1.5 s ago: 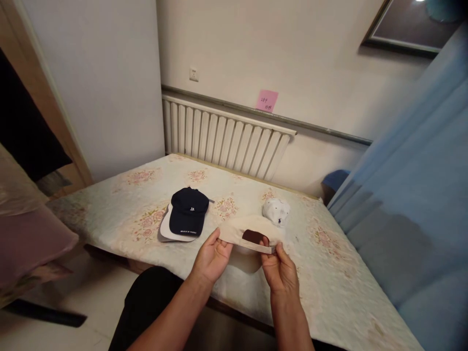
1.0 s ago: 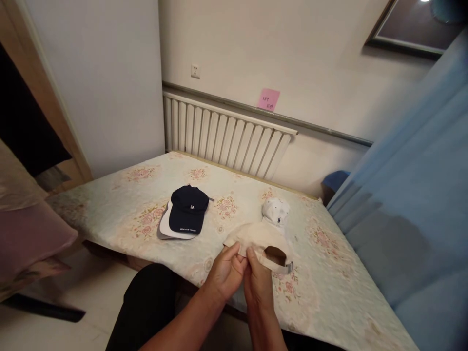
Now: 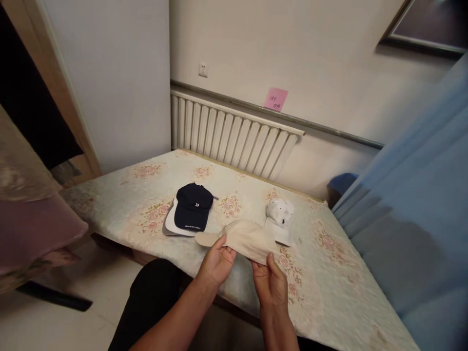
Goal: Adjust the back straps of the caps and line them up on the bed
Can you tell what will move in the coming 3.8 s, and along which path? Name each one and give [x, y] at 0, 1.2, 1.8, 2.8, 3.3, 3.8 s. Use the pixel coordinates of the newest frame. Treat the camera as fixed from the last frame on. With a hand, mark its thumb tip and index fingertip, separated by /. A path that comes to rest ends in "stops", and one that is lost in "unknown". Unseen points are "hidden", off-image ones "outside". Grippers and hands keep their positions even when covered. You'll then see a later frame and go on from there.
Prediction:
beige baseball cap: [245, 239] [245, 243] [245, 253] [241, 271] [241, 277] [241, 280]
left hand: [227, 235]/[228, 227] [236, 246]/[236, 231] [212, 234]/[230, 234] [225, 245]/[241, 252] [226, 250]/[244, 258] [222, 252]/[240, 259]
right hand: [270, 249]/[271, 237] [262, 249]/[263, 239] [272, 255]/[267, 249] [271, 263]/[263, 258] [270, 265]/[265, 260] [273, 269]/[273, 253]

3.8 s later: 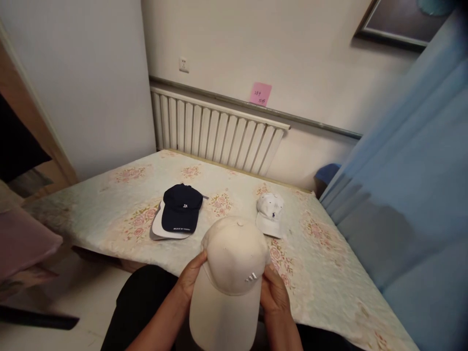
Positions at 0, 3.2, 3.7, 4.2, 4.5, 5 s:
beige baseball cap: [231, 278] [203, 290] [221, 258] [231, 239] [239, 198] [239, 198]
right hand: [262, 264]/[262, 247] [246, 306]/[231, 290] unknown

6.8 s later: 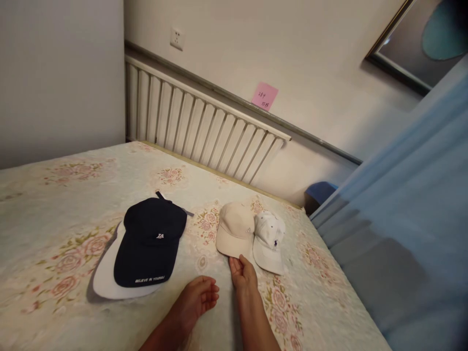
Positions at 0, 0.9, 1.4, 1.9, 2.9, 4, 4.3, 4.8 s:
navy baseball cap: [151, 241] [151, 241] [151, 241] [151, 237] [212, 256] [217, 312] [243, 324] [240, 350]
left hand: [215, 280]/[213, 283] [206, 287]/[206, 288] [183, 287]/[187, 289] unknown

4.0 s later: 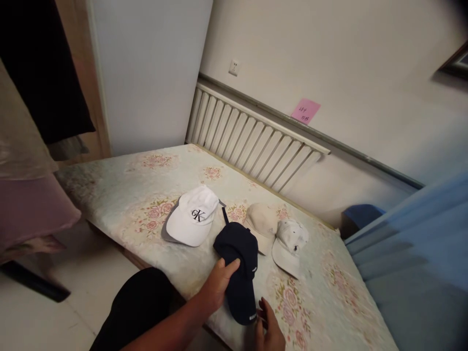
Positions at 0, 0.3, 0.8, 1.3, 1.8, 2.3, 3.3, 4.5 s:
navy baseball cap: [238, 265] [255, 274] [250, 290] [248, 290] [251, 311] [256, 320] [257, 326] [259, 329]
left hand: [241, 260]/[241, 259] [264, 279]/[261, 279] [269, 287]/[267, 292] [278, 299]/[274, 312] [264, 279]/[265, 276] [277, 296]/[276, 303] [268, 291]/[264, 295] [273, 305]/[268, 294]
right hand: [260, 317]/[261, 300] [270, 322]/[268, 307] [267, 337]/[268, 309] [269, 338]/[272, 308] [278, 342]/[275, 312] [278, 320]/[283, 294] [269, 338]/[261, 333] [277, 324]/[272, 308]

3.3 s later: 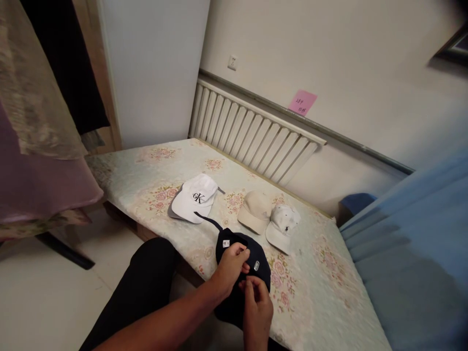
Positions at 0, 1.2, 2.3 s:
left hand: [251, 249]/[248, 254] [255, 261]/[252, 254] [240, 259]/[241, 261]
right hand: [250, 282]/[245, 281] [257, 273]/[255, 264] [260, 269]/[259, 264]

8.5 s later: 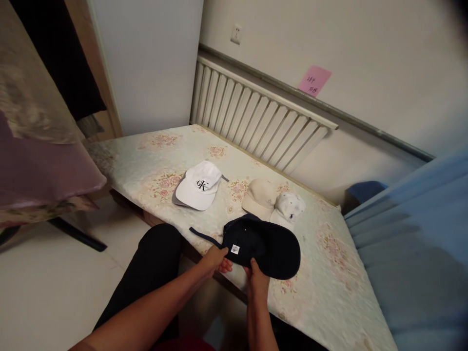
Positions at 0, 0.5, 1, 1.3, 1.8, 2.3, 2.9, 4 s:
navy baseball cap: [260, 246] [260, 251] [260, 252] [260, 252] [260, 252] [261, 251] [267, 250] [249, 252]
left hand: [229, 247]/[232, 256] [229, 248]/[232, 257] [238, 252]/[240, 263] [240, 253]/[244, 265] [231, 249]/[237, 262] [231, 250]/[236, 265] [264, 254]/[264, 258] [239, 231]/[245, 230]
right hand: [253, 256]/[260, 253] [251, 254]/[249, 255] [244, 256]/[241, 258] [243, 254]/[242, 261] [244, 257]/[244, 262] [242, 256]/[240, 260] [243, 256]/[241, 255] [244, 265]/[242, 263]

